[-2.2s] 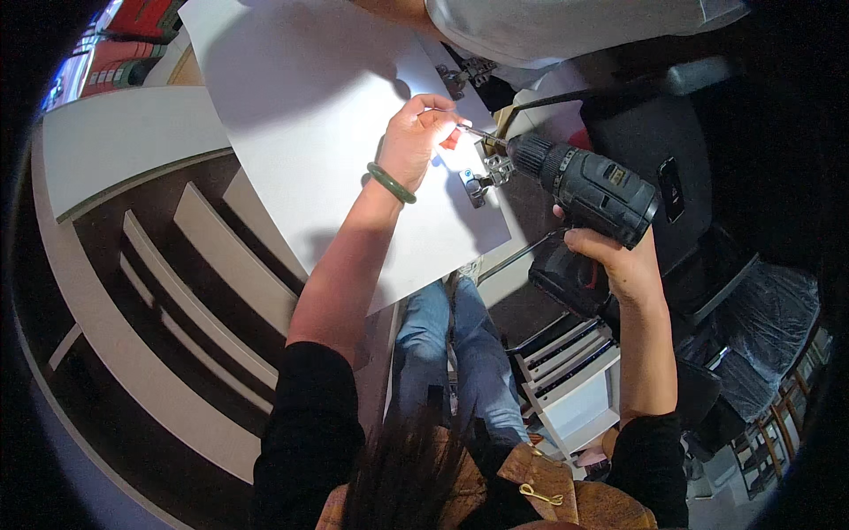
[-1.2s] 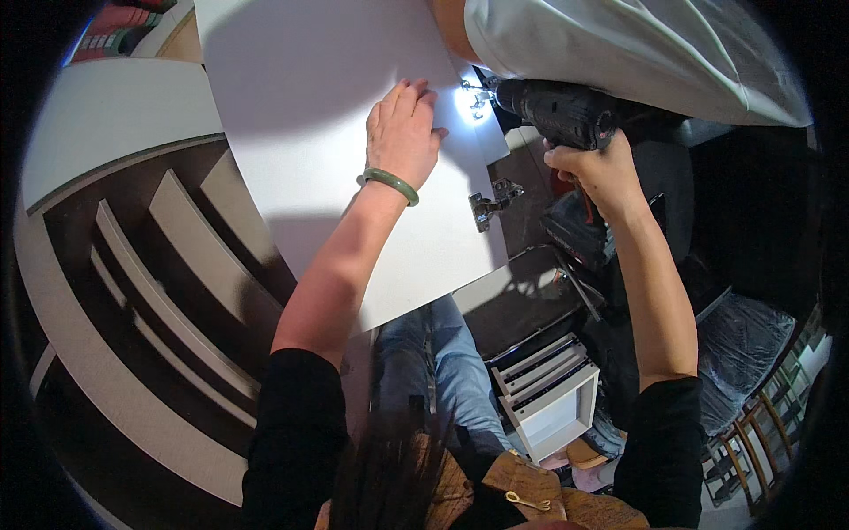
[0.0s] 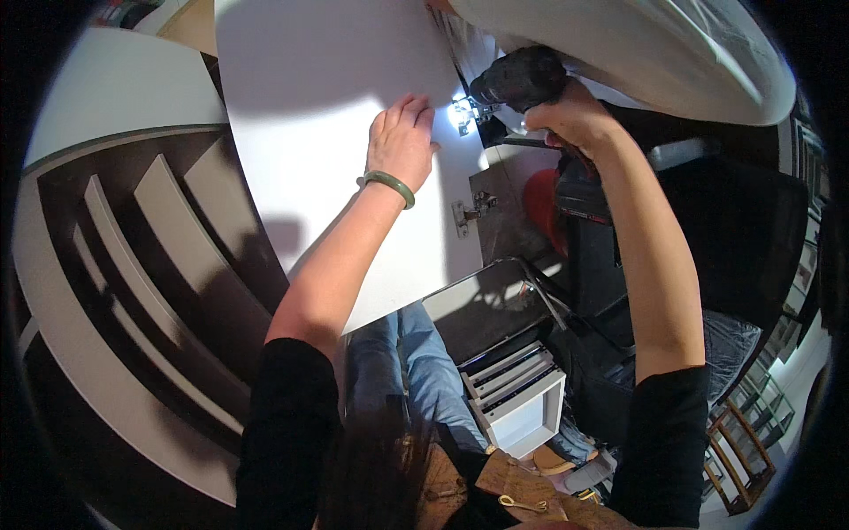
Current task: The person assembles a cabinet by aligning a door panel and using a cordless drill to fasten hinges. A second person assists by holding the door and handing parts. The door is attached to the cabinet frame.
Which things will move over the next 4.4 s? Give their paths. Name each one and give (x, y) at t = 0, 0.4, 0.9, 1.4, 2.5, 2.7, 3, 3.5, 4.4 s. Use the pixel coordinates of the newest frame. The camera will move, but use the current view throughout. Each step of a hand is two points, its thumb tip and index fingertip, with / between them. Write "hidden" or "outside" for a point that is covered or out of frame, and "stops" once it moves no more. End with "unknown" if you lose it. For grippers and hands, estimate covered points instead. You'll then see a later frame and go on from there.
black and red cordless drill: (547, 113) (568, 267) (571, 397) (621, 529) hidden hidden hidden hidden hidden
left hand: (431, 143)/(428, 109) (419, 157)/(420, 121) (457, 290)/(454, 272) outside unknown
right hand: (526, 124)/(532, 111) (551, 279)/(559, 242) (551, 403)/(558, 381) (602, 495)/(633, 476) unknown

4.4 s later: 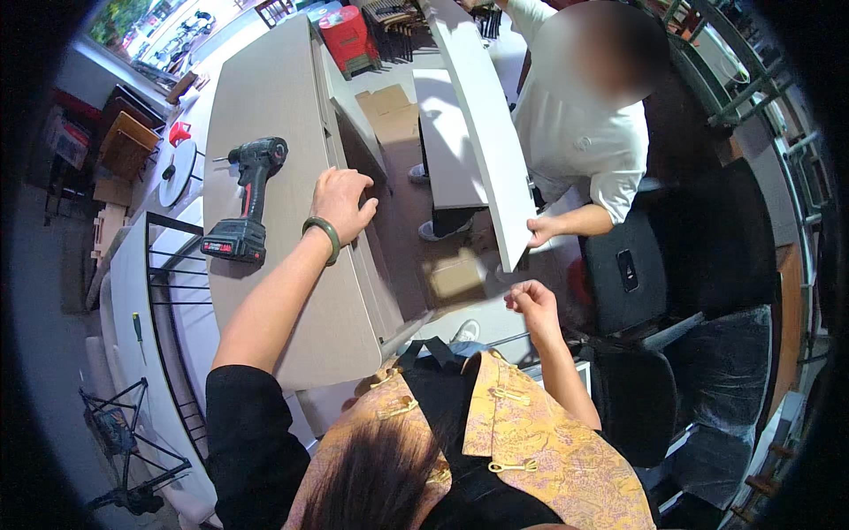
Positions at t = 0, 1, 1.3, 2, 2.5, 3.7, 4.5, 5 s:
white cabinet door panel with hinges: (488, 126) (513, 154) (527, 147) (510, 258) (503, 281) (489, 308) (472, 316) (476, 312)
left hand: (371, 202)/(367, 183) (386, 197)/(374, 167) (388, 197)/(375, 168) (462, 258)/(458, 226) (467, 280)/(465, 271) (476, 337)/(479, 307) (498, 351)/(487, 325) (494, 357)/(485, 337)
right hand: (513, 293)/(511, 294) (538, 174)/(584, 126) (553, 30)/outside (559, 249)/(563, 238) (544, 277)/(543, 264) (522, 318)/(519, 312) (517, 326)/(511, 319) (514, 331)/(512, 324)

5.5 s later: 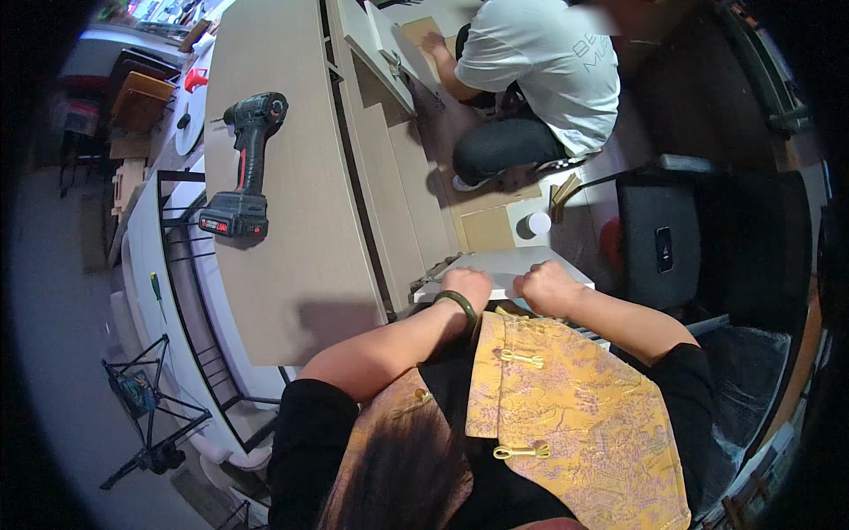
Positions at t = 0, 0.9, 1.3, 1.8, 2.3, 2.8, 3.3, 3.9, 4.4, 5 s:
white cabinet door panel with hinges: (507, 272) (504, 278) (503, 281) (489, 276) (487, 268) (487, 266) (484, 269) (488, 270) (485, 273) (493, 271)
left hand: (480, 290)/(476, 287) (483, 294)/(481, 294) (483, 298)/(480, 299) (479, 307)/(476, 308) (496, 312)/(489, 309) (494, 307)/(487, 301) (493, 303)/(488, 304) (494, 297)/(489, 295) (467, 292)/(467, 283) (481, 292)/(481, 289)

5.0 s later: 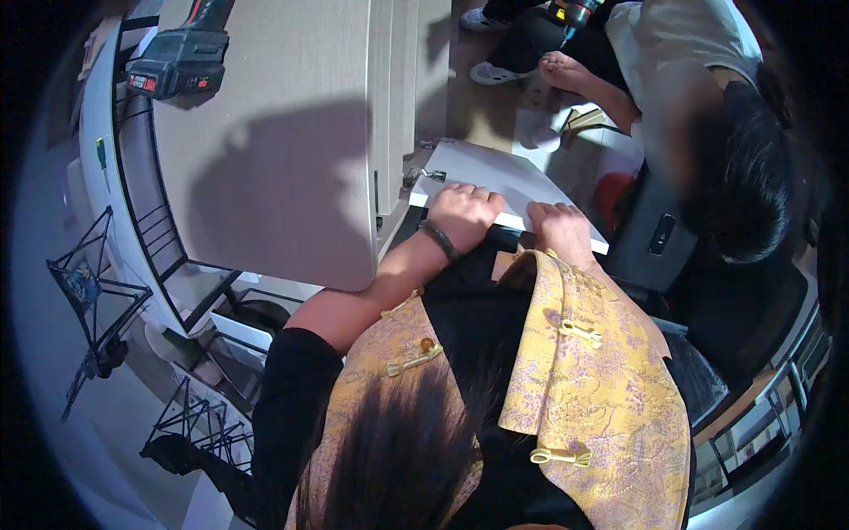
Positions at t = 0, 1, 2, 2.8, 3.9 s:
white cabinet door panel with hinges: (508, 188) (507, 188) (513, 185) (519, 181) (526, 171)
left hand: (487, 209)/(489, 205) (490, 213)/(490, 209) (499, 212)/(498, 205) (498, 207)/(499, 200) (492, 172)/(496, 168)
right hand: (529, 237)/(536, 219) (526, 229)/(532, 223) (541, 230)/(541, 218) (537, 230)/(543, 211) (556, 186)/(553, 179)

